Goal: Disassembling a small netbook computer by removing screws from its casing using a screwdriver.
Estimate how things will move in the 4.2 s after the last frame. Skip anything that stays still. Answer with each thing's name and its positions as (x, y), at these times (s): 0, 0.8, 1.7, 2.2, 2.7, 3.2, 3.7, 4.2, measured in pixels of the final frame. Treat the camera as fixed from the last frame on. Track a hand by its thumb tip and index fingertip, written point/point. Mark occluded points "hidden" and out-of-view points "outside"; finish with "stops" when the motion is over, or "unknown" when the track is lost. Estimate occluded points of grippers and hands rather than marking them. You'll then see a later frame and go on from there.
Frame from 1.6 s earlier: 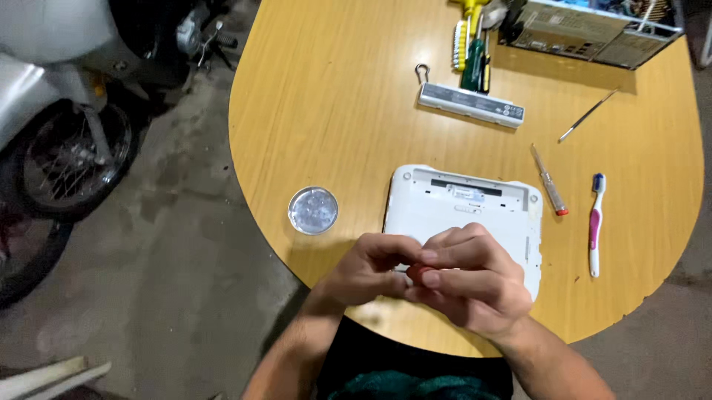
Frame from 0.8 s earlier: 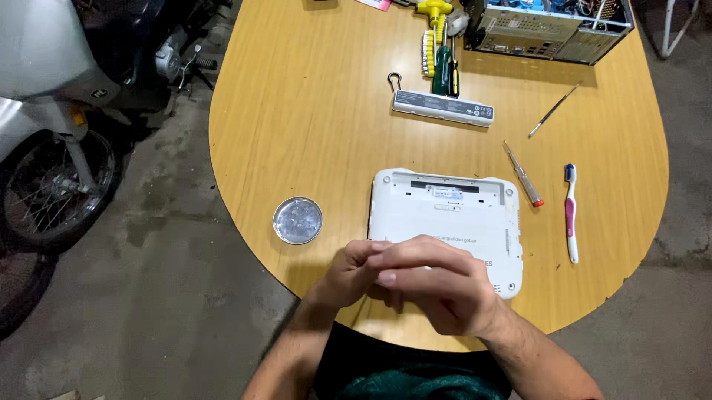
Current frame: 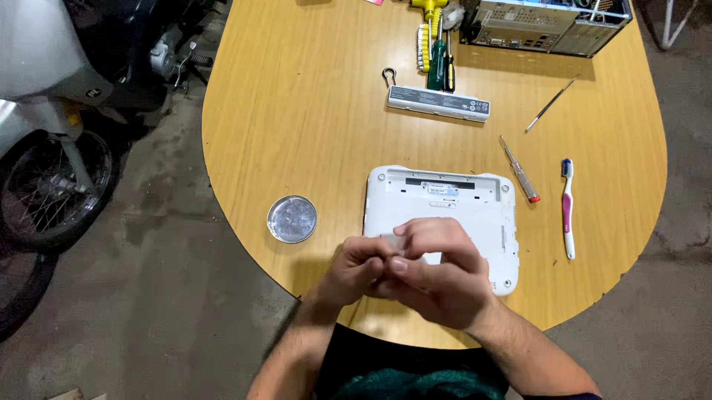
red-handled screwdriver: (382, 273) (384, 277) (396, 277) (535, 255) (471, 244) (404, 232) (364, 205) (367, 205)
left hand: (379, 264)/(396, 269) (387, 258)/(380, 280) (368, 241)/(381, 242) (349, 276)/(348, 268) (355, 273)/(352, 263) (311, 269)/(312, 266) (286, 244)/(278, 238) (277, 245)/(279, 238)
right hand: (386, 282)/(396, 272) (405, 281)/(399, 277) (378, 283)/(409, 277) (608, 251)/(599, 245) unknown

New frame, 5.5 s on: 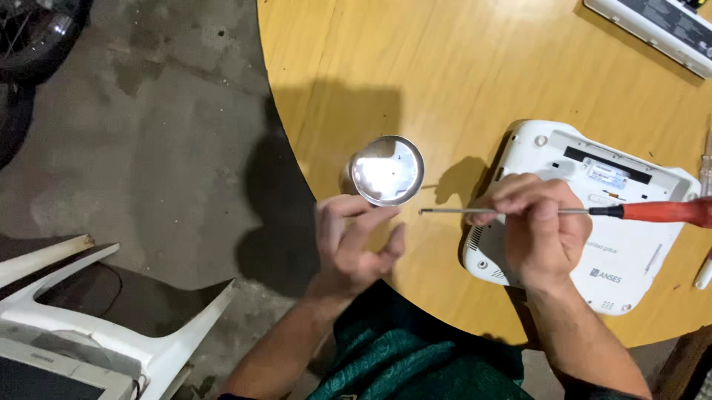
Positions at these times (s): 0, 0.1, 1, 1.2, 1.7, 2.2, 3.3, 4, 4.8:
red-handled screwdriver: (606, 211) (628, 228) outside outside outside outside outside outside outside
tiny dark screw: (421, 211) (436, 230) (602, 308) (607, 311) (603, 310) (596, 312) (581, 312) (569, 294) (560, 288)
left hand: (404, 221)/(393, 207) (438, 237)/(427, 211) (609, 316)/(615, 310) (603, 314)/(611, 306) (597, 310)/(609, 307) (591, 314)/(595, 307) (511, 284)/(494, 233) (493, 261)/(501, 242) (497, 255)/(507, 245)
right hand: (539, 202)/(508, 209) (567, 220)/(528, 228) outside/(682, 327) outside/(694, 332) outside/(687, 333) outside/(669, 333) (644, 331)/(597, 317) (627, 310)/(587, 301) (618, 303)/(584, 301)

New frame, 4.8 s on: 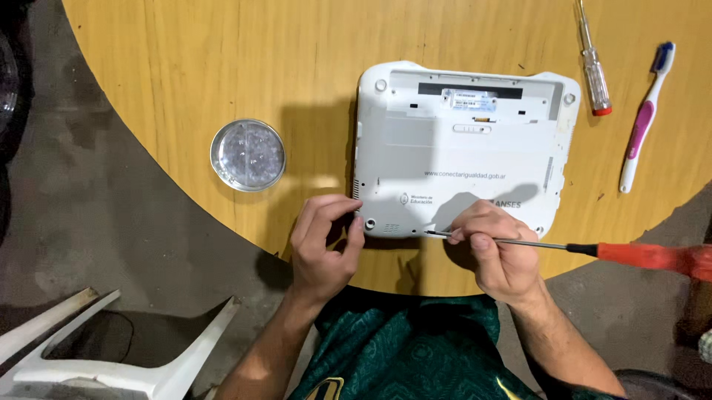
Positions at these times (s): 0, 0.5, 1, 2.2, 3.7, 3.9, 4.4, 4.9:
red-handled screwdriver: (583, 249) (537, 269) (527, 279) (475, 259) (478, 347) (471, 352) (497, 343) (503, 341)
tiny dark screw: (428, 231) (412, 236) (412, 244) hidden hidden hidden hidden hidden
left hand: (358, 215)/(361, 202) (355, 223)/(357, 212) (359, 231)/(361, 220) (449, 284)/(465, 283) (457, 338)/(481, 310) (454, 334)/(488, 326) (473, 320)/(498, 321) (478, 312)/(500, 304)
right hand: (478, 231)/(456, 237) (443, 240)/(431, 240) (432, 246)/(426, 245) (432, 243)/(429, 248) (462, 375)/outside outside outside/(542, 391) (512, 399)/(546, 399)

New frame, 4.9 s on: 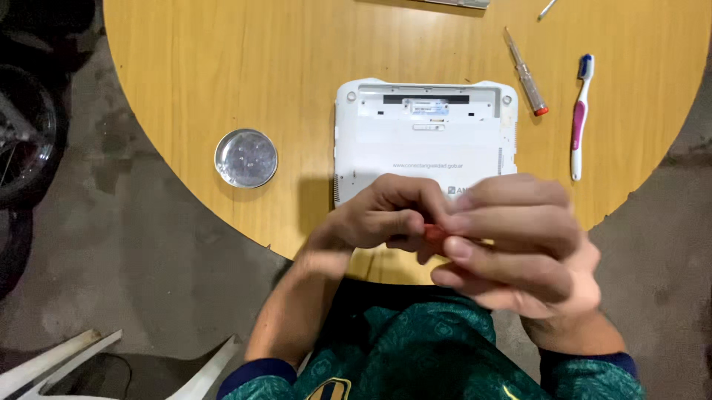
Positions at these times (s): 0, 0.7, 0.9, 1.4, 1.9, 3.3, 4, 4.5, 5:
red-handled screwdriver: (435, 236) (413, 237) (432, 249) (567, 262) (621, 267) (305, 133) (272, 143) (264, 148) (273, 145)
round metal tin: (246, 158) (246, 158) (246, 158) (246, 158) (246, 158) (220, 149) stops
left hand: (418, 222)/(444, 228) (409, 221)/(393, 238) (416, 217)/(416, 260) (407, 218)/(402, 259) (333, 215)/(342, 206) (230, 181)/(198, 172) (236, 176)/(198, 155) (241, 177)/(204, 157) (240, 175)/(207, 157)
right hand: (435, 264)/(456, 252) (446, 269)/(427, 250) (428, 272)/(432, 257) (414, 280)/(427, 261) (652, 259)/(655, 255) (263, 143)/(263, 155) (235, 153)/(232, 163) (227, 156)/(225, 164) (235, 152)/(233, 161)

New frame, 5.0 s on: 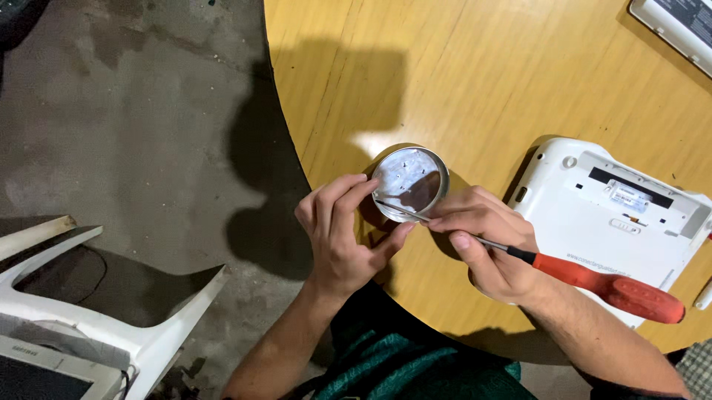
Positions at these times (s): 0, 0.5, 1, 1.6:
red-handled screwdriver: (532, 259) (546, 256) (530, 253) (658, 340)
left hand: (415, 229)/(373, 184) (416, 225)/(375, 185) (416, 225)/(375, 183) (450, 289)/(430, 244)
right hand: (457, 230)/(432, 225) (473, 225)/(445, 218) (458, 221)/(432, 215) (595, 322)/(555, 310)

